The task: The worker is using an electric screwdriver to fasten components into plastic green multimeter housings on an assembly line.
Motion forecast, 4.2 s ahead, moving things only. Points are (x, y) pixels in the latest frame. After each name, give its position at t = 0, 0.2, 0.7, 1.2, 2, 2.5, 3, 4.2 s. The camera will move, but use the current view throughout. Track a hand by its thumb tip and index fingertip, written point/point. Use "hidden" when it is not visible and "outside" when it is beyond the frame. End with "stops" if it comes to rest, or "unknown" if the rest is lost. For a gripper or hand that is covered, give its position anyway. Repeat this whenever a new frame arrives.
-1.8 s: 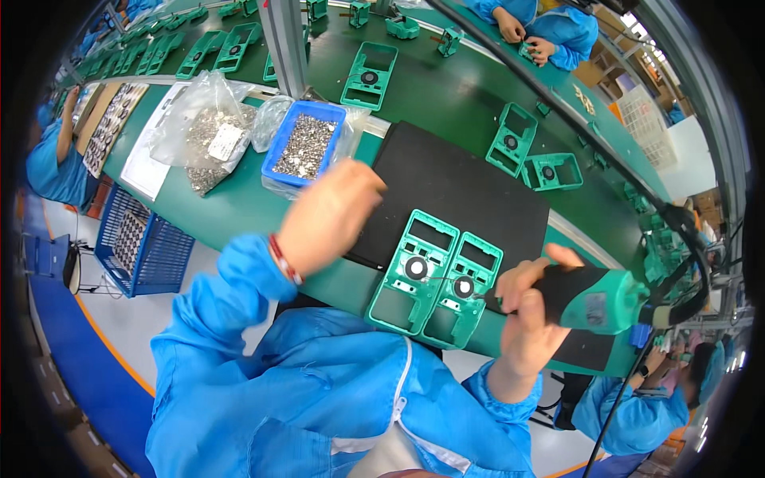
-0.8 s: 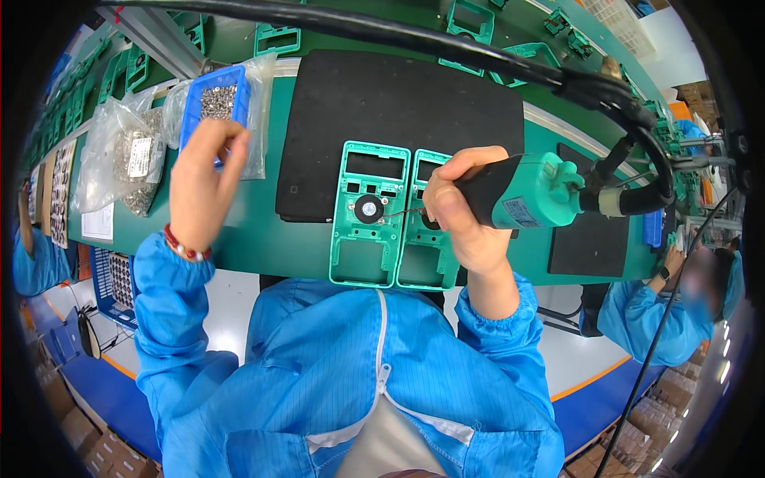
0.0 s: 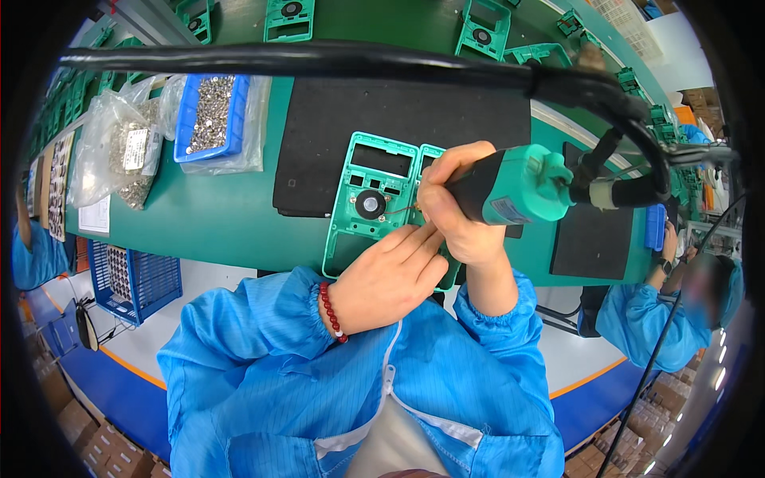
green and black electric screwdriver: (502, 186) (500, 186) (587, 304) (582, 316) (557, 211) (546, 205) (554, 197) (577, 221)
left hand: (425, 277)/(432, 261) (429, 271)/(437, 256) (428, 261)/(424, 248) (428, 268)/(427, 256) (437, 285)/(431, 227) (436, 283)/(433, 230) (434, 281)/(433, 229) (438, 278)/(446, 227)
right hand: (407, 204)/(429, 179) (412, 192)/(432, 172) (507, 314)/(515, 243) (478, 329)/(510, 266) (484, 190)/(508, 171) (478, 185)/(496, 169) (474, 187)/(495, 166) (557, 249)/(561, 152)

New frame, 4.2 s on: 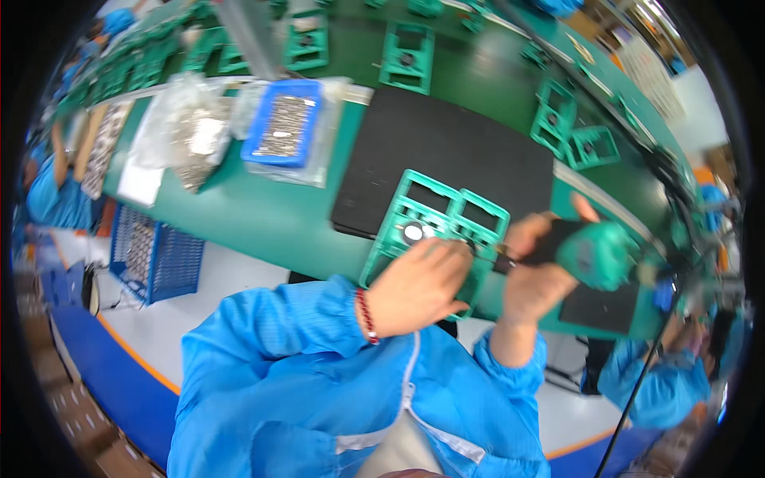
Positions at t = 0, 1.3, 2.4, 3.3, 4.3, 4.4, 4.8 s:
green and black electric screwdriver: (576, 250) (596, 273) (595, 309) (580, 311) (577, 302) (565, 305) (575, 267)
left hand: (458, 305)/(471, 261) (393, 223)/(395, 214) (456, 300)/(457, 291) (457, 303)/(460, 293) (459, 298)/(462, 290) (456, 302)/(465, 294) (456, 302)/(468, 269)
right hand: (558, 267)/(568, 198) (571, 280)/(572, 233) (595, 349)/(557, 284) (519, 330)/(525, 273) (544, 317)/(529, 265) (538, 339)/(520, 275) (549, 254)/(548, 229)

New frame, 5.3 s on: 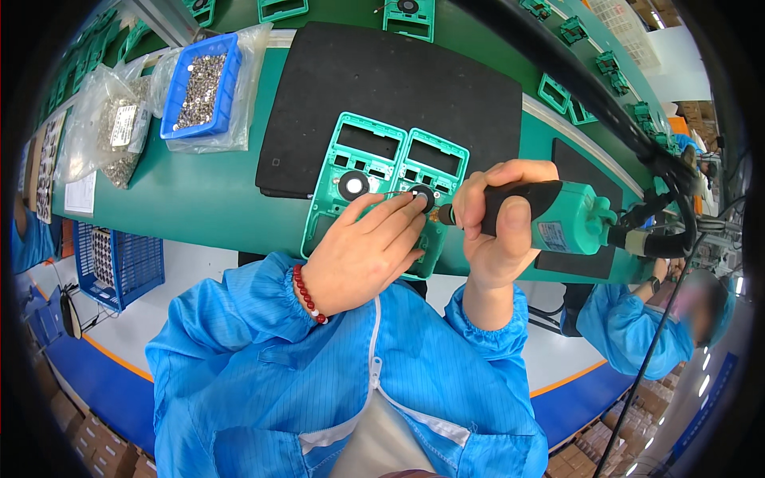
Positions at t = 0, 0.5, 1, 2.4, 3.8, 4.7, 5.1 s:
green and black electric screwdriver: (544, 215) (547, 216) (558, 237) (707, 275) stops
green multimeter housing: (422, 200) (422, 200) (422, 200) (422, 200) (533, 36) (540, 45) (540, 45)
green multimeter housing: (200, 10) (200, 10) (200, 10) (200, 10) (200, 10) outside outside
green multimeter housing: (282, 7) (282, 7) (282, 7) (282, 7) (282, 7) (250, 1) outside
left hand: (414, 254)/(419, 221) (415, 254)/(429, 216) (417, 254)/(432, 219) (316, 219)/(328, 205) (289, 138)/(316, 102) outside outside
right hand: (496, 204)/(500, 171) (497, 200)/(493, 174) (510, 216)/(503, 175) (424, 295)/(439, 268) (519, 62)/(524, 47) (454, 143)/(466, 145) (444, 139)/(457, 144)

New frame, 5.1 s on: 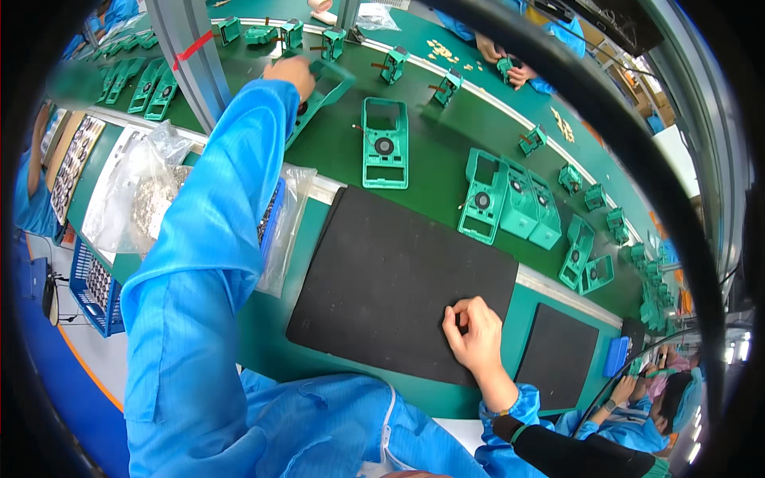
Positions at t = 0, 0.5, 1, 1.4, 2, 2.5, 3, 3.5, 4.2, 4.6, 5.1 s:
green and black electric screwdriver: (586, 456) (586, 456) (586, 456) (586, 456) (590, 404) (530, 392) (450, 436) (445, 444) (433, 434) (439, 415) (435, 402)
green multimeter housing: (290, 102) (378, 284) (366, 346) (370, 337) (371, 346) stops
green multimeter housing: (318, 96) (445, 291) (415, 374) (416, 365) (405, 371) stops
left hand: (311, 76)/(305, 66) (395, 330)/(401, 315) (368, 392)/(364, 384) (367, 403)/(386, 396) (261, 225)/(256, 215) (264, 221)/(257, 215) (364, 372)/(364, 363) (364, 382)/(366, 368) (356, 351)/(358, 327) (251, 214)/(247, 210) (301, 276)/(288, 270)
right hand: (450, 311)/(460, 317) (455, 306)/(467, 308) (455, 298)/(466, 302) (486, 283)/(491, 281) (577, 428)/(646, 279) (564, 453)/(580, 292) outside/(429, 398) outside/(420, 416) (406, 462)/(411, 393) (418, 432)/(419, 376) (418, 421)/(415, 366)

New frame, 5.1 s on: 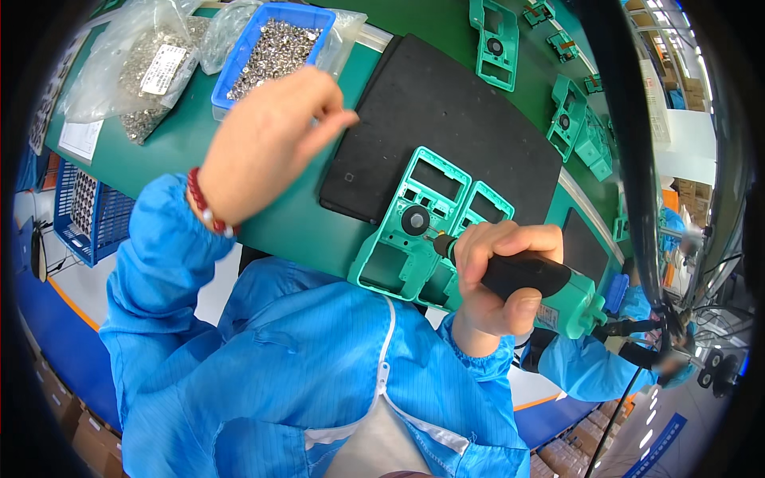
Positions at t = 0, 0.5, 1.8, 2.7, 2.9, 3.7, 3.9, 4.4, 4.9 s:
green and black electric screwdriver: (538, 284) (534, 284) (574, 329) (558, 310) (572, 301) (523, 242) (522, 241) (523, 217) (555, 270)
left hand: (345, 123)/(328, 114) (400, 254)/(409, 239) (409, 264)/(409, 255) (422, 261)/(433, 227) (299, 73)/(308, 53) (358, 193)/(359, 181) (406, 262)/(409, 248) (416, 263)/(422, 250) (415, 254)/(420, 240)
right hand: (534, 307)/(508, 238) (514, 303)/(489, 236) (578, 408)/(553, 308) (557, 380)/(534, 287) (590, 334)/(563, 267) (493, 231)/(509, 206) (484, 227)/(503, 207) (488, 207)/(498, 198) (542, 300)/(540, 243)

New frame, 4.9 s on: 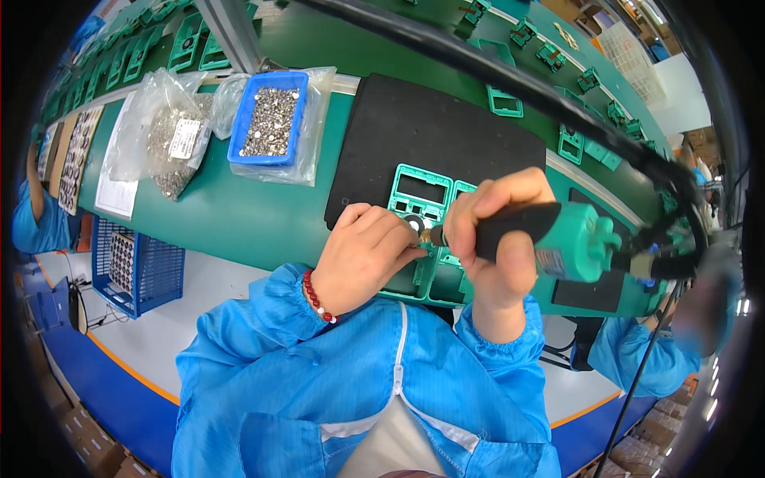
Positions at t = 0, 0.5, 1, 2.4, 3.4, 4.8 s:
green and black electric screwdriver: (544, 239) (536, 269) (514, 266) (467, 199) (530, 314) (546, 242)
left hand: (413, 255)/(412, 240) (417, 259)/(413, 240) (421, 268)/(414, 240) (413, 281)/(425, 263) (427, 287)/(410, 271) (273, 116)/(265, 115)
right hand: (489, 244)/(485, 201) (518, 290)/(485, 228) (490, 280)/(469, 225) (407, 209)/(419, 181) (550, 373)/(505, 281) (534, 240)/(516, 205)

